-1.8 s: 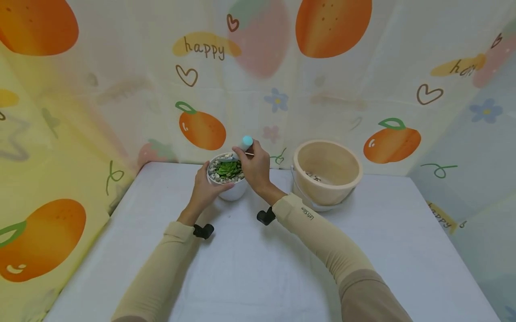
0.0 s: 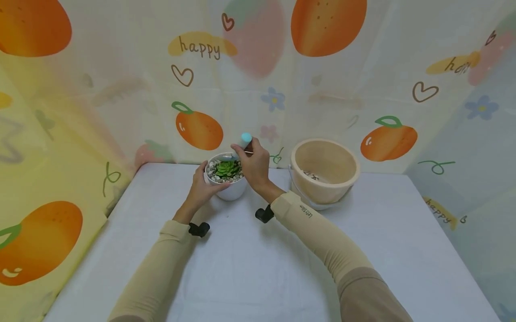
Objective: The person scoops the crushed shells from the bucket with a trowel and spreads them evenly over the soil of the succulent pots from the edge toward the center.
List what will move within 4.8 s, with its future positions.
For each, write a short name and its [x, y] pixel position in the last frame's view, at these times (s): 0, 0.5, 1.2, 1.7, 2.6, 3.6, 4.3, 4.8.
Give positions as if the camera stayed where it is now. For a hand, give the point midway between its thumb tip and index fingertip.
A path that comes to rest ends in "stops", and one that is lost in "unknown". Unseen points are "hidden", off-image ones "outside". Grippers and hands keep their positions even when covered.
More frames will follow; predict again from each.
light blue trowel: [240, 148] [241, 147] [244, 146] [239, 145] [233, 146] [254, 142] [266, 144] [274, 146]
right hand: [232, 144] [233, 142] [238, 138] [233, 140] [225, 141] [257, 130] [271, 133] [281, 135]

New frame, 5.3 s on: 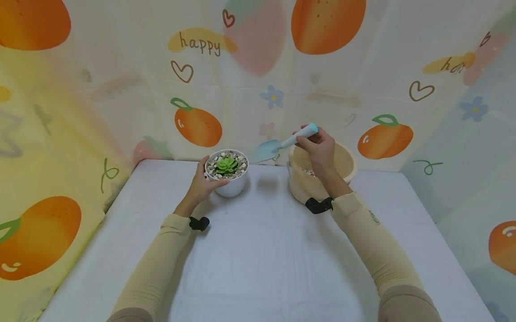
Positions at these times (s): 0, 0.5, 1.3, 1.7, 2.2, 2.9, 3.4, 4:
light blue trowel: [285, 144] [299, 144] [331, 142] [331, 146] [325, 152] [319, 158] [318, 161] [324, 164]
right hand: [293, 133] [308, 132] [341, 128] [337, 131] [329, 139] [319, 150] [318, 154] [334, 154]

